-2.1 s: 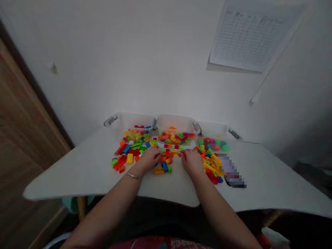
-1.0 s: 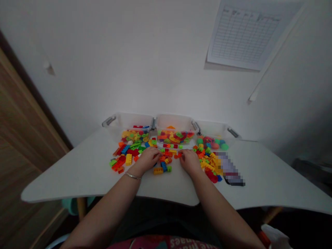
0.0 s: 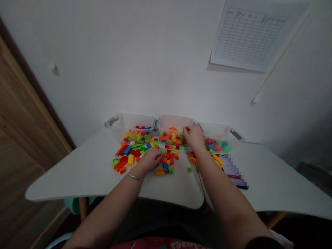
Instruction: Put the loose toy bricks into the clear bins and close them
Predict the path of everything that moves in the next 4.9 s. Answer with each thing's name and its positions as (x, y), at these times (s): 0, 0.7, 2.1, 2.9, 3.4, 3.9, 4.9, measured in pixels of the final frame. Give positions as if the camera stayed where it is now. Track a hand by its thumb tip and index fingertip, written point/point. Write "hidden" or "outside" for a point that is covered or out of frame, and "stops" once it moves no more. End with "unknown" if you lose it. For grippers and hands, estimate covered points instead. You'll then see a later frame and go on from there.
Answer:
flat yellow brick: (176, 151) (176, 151) (176, 151) (178, 154) (179, 155) (188, 141) hidden
right hand: (185, 128)/(184, 129) (195, 129)/(190, 129) (180, 160)/(176, 154) (180, 159)/(177, 156) (179, 157)/(177, 152) (190, 144)/(191, 142) (193, 138)/(193, 132)

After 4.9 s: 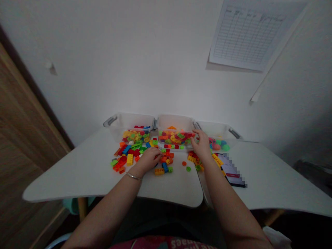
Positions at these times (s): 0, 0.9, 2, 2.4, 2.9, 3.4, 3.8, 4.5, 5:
small lime green brick: (182, 147) (181, 146) (178, 153) (177, 154) (187, 142) (194, 129) hidden hidden hidden
right hand: (193, 138)/(192, 131) (179, 156)/(179, 146) (179, 157)/(179, 151) (178, 156)/(177, 153) (187, 145)/(187, 141) (194, 129)/(192, 126) (192, 131)/(190, 130) (175, 150)/(172, 144) (178, 154)/(176, 145)

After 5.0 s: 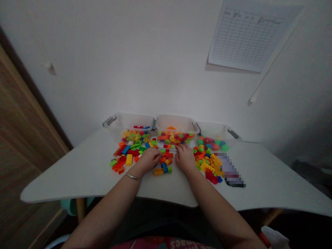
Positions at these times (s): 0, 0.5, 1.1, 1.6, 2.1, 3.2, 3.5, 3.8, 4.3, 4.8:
small red brick: (176, 147) (176, 147) (174, 152) (173, 152) (175, 154) (190, 132) hidden hidden hidden hidden
right hand: (178, 154)/(176, 146) (178, 154)/(177, 146) (176, 152)/(177, 153) (174, 155)/(171, 150) (176, 156)/(174, 156) (188, 134)/(186, 129) (190, 130)/(186, 128) (188, 132)/(184, 127) (185, 131)/(181, 130) (179, 147)/(177, 139)

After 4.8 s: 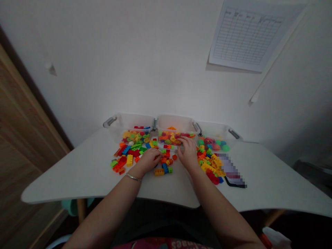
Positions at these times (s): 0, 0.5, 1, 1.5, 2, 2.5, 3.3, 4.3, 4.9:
small lime green brick: (173, 147) (173, 147) (173, 147) (173, 148) (174, 147) (174, 149) (183, 139) hidden hidden
right hand: (180, 147)/(178, 140) (173, 155)/(170, 145) (175, 153)/(174, 147) (174, 151)/(173, 143) (174, 150)/(174, 146) (174, 151)/(173, 147) (181, 141)/(180, 135) (185, 129)/(183, 130) (169, 154)/(163, 153)

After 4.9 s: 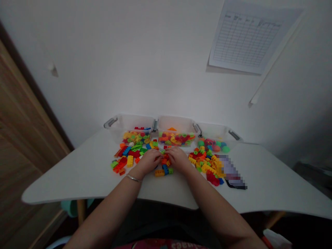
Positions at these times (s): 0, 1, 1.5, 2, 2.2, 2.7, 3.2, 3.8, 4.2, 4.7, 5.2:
small red brick: (168, 152) (172, 154) (174, 155) (176, 151) (183, 140) (184, 128) hidden hidden hidden hidden hidden
right hand: (169, 154)/(163, 154) (174, 156)/(171, 154) (174, 158)/(172, 154) (177, 153)/(174, 151) (183, 143)/(180, 138) (184, 130)/(180, 127) (181, 131)/(179, 132) (181, 138)/(175, 135) (171, 153)/(165, 147) (176, 151)/(171, 146) (178, 150)/(173, 147)

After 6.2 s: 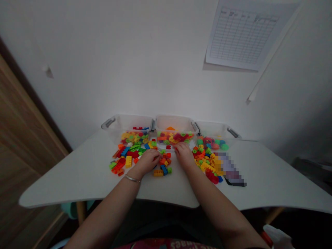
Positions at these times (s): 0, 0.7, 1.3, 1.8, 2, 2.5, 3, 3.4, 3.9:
small orange brick: (175, 147) (188, 124) hidden hidden hidden hidden hidden hidden hidden
right hand: (176, 149)/(172, 147) (187, 125)/(186, 121) (182, 128)/(181, 129) (184, 130)/(181, 129) (184, 133)/(181, 130) (174, 150)/(169, 146) (172, 155)/(166, 148) (174, 153)/(171, 149) (171, 153)/(167, 146)

